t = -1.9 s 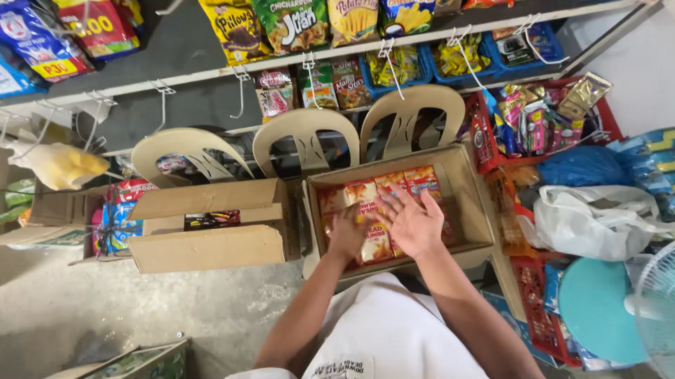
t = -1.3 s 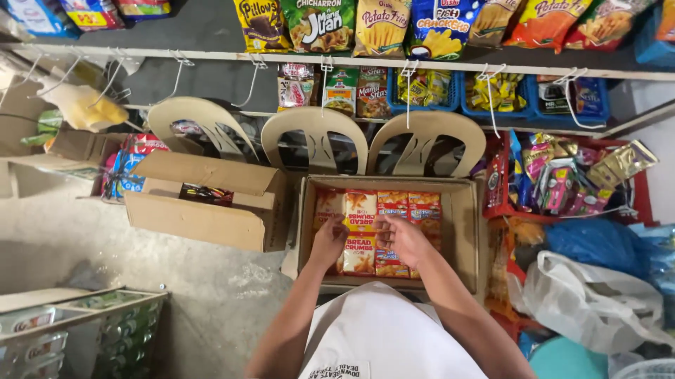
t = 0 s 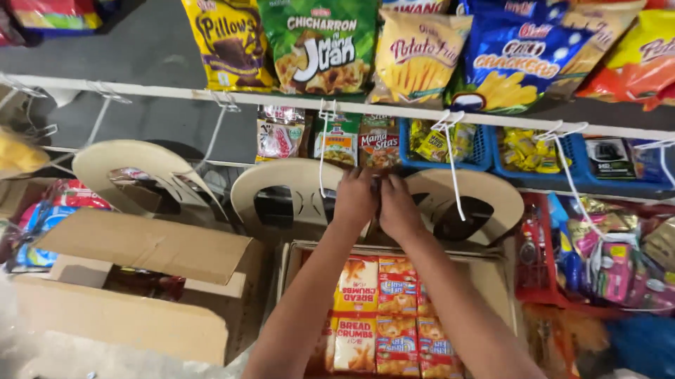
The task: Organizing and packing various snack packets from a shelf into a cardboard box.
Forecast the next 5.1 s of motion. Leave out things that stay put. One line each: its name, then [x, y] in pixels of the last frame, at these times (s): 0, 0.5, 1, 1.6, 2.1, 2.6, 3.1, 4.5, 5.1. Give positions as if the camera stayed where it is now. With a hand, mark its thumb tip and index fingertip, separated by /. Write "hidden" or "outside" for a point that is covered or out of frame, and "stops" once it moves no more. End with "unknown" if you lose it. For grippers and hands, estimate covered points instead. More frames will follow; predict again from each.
brown Mama Sita's packet: [379, 143] [373, 144] [370, 139] [358, 155] [368, 151] [397, 223] outside outside outside
brown Mama Sita's packet: hidden hidden hidden [367, 108] [377, 107] [420, 181] outside outside [457, 377]
left hand: [370, 188]/[373, 174] [359, 171]/[356, 165] [354, 158]/[349, 155] [367, 162]/[355, 164] [363, 156]/[352, 147] [383, 232]/[370, 207] outside outside outside/[350, 360]
right hand: [382, 205]/[378, 185] [372, 197]/[372, 182] [370, 175]/[368, 160] [365, 135]/[363, 120] [365, 118]/[368, 100] [422, 196]/[435, 173] [503, 375]/[494, 370] outside outside

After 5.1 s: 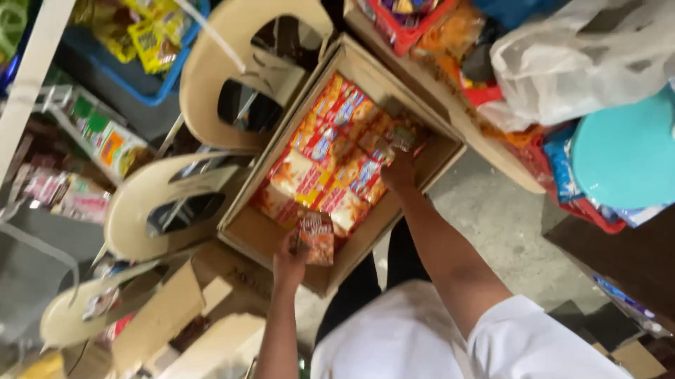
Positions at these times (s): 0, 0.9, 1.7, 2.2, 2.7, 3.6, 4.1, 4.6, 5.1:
brown Mama Sita's packet: [315, 237] [353, 127] [357, 102] [364, 94] [366, 101] [359, 91] stops
brown Mama Sita's packet: [392, 142] [389, 143] [398, 120] [401, 118] [400, 128] hidden hidden hidden [379, 130]
left hand: [310, 243]/[301, 231] [373, 154]/[368, 155] [368, 109]/[371, 99] [364, 113]/[369, 93] [367, 119]/[371, 104] [281, 252]/[269, 241] [259, 325]/[246, 317] [196, 329]/[185, 320] [183, 334]/[167, 328]
right hand: [385, 162]/[392, 146] [392, 131]/[390, 127] [371, 119]/[372, 100] [367, 134]/[384, 101] [379, 136]/[385, 107] [321, 215]/[328, 210] [276, 273]/[275, 271] [202, 298]/[200, 291] [194, 328]/[189, 314]

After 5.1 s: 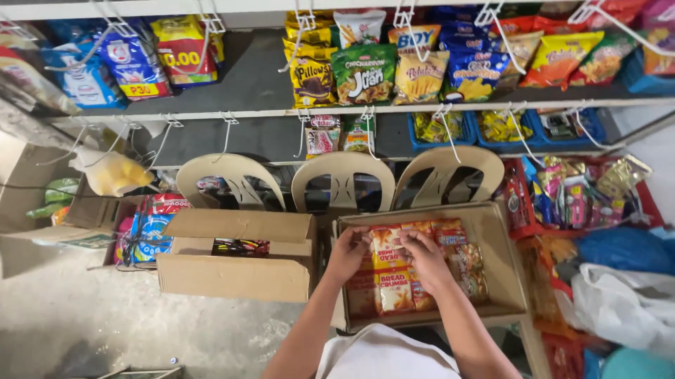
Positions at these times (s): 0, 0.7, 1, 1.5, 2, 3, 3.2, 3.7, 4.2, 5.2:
Prawn Crackers packet: [323, 137] [323, 137] [323, 137] [323, 137] [323, 137] [331, 149] [335, 151] [395, 274] [469, 325] [449, 315]
Prawn Crackers packet: hidden hidden hidden hidden hidden [326, 155] [332, 167] [388, 260] [458, 294] [395, 291]
left hand: [367, 242]/[368, 231] [385, 279]/[382, 263] [371, 303]/[365, 284] [368, 289]/[362, 271] [328, 196]/[321, 185] [320, 165]/[318, 160] [329, 173]/[322, 169] [385, 299]/[388, 258] [450, 297]/[448, 293] [387, 297]/[394, 293]
right hand: [406, 240]/[401, 235] [419, 269]/[410, 260] [419, 294]/[411, 286] [410, 285]/[400, 277] [353, 206]/[354, 197] [329, 160]/[334, 146] [335, 167]/[338, 158] [391, 284]/[398, 264] [467, 317]/[481, 309] [455, 308]/[452, 292]

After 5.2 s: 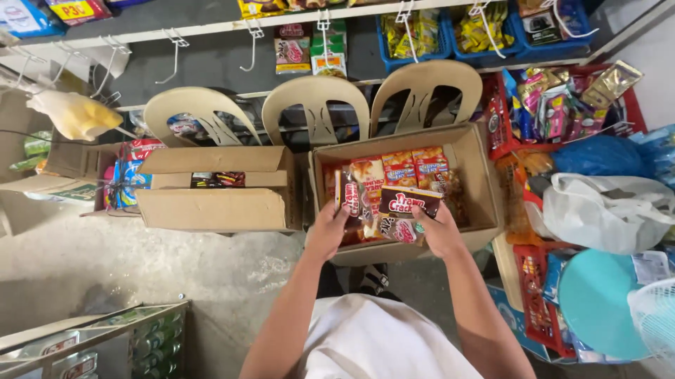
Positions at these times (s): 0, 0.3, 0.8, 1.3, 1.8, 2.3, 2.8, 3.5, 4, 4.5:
Prawn Crackers packet: [406, 214] [382, 225] [395, 226] [409, 229] [440, 214] [458, 200] [466, 195] [465, 193] [437, 150] [434, 153]
Prawn Crackers packet: [353, 197] [336, 211] [353, 225] [374, 220] [374, 214] [409, 182] [445, 151] [445, 150] hidden hidden
left hand: [348, 205]/[355, 201] [348, 218]/[348, 207] [351, 227]/[358, 213] [369, 227]/[368, 221] [370, 220]/[367, 218] [402, 193]/[399, 188] [439, 169]/[430, 155] [445, 188]/[443, 182] [431, 174]/[426, 166] [432, 161]/[425, 149]
right hand: [412, 208]/[411, 195] [392, 205]/[390, 196] [407, 202]/[405, 191] [416, 207]/[415, 205] [452, 199]/[455, 197] [473, 200]/[469, 197] [483, 203]/[482, 200] [480, 193]/[478, 189] [444, 171]/[449, 153] [433, 174]/[433, 162]

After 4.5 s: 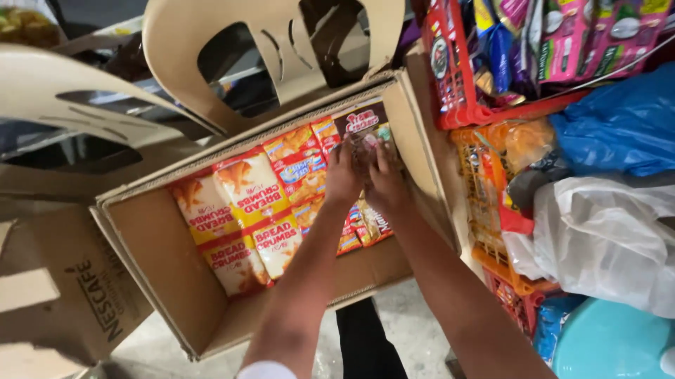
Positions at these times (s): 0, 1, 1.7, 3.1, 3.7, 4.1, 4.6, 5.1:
Prawn Crackers packet: [366, 137] [375, 196] [375, 196] [400, 184] [397, 193] [388, 246] stops
Prawn Crackers packet: hidden hidden hidden [378, 123] [370, 160] stops
left hand: [363, 156]/[349, 136] [262, 317]/[229, 280] [316, 338]/[304, 311] [371, 152]/[385, 126] [368, 231]/[369, 191] [296, 312]/[277, 274] unknown
right hand: [370, 172]/[367, 153] [295, 333]/[306, 268] [368, 278]/[370, 258] [387, 202]/[386, 173] [387, 229]/[400, 194] [361, 307]/[375, 254] unknown

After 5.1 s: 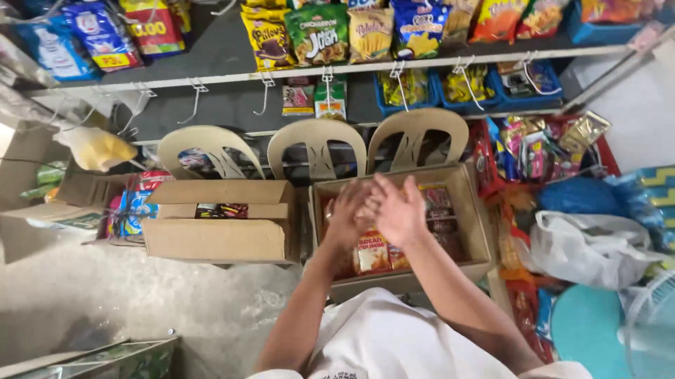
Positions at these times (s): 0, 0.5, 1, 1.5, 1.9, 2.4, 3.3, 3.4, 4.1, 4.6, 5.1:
bunch of Prawn Crackers packets: [298, 97] [298, 97] [298, 97] [298, 97] [298, 97] [298, 97] [298, 97] [298, 97] [302, 92] [301, 87] [288, 82]
left hand: [366, 215]/[361, 190] [208, 197]/[207, 173] [375, 179]/[373, 158] [418, 214]/[417, 176] [399, 221]/[394, 195] [396, 189]/[396, 182] [333, 180]/[328, 174] [325, 163]/[317, 156] [305, 95]/[283, 91] [306, 98]/[295, 89] [290, 87]/[274, 85]
right hand: [409, 178]/[371, 180] [562, 197]/[553, 188] [381, 190]/[379, 170] [401, 175]/[368, 173] [470, 172]/[429, 154] [417, 188]/[400, 172] [361, 199]/[362, 186] [346, 178]/[348, 164] [315, 92]/[314, 80] [306, 57]/[305, 38] [304, 67]/[308, 58]

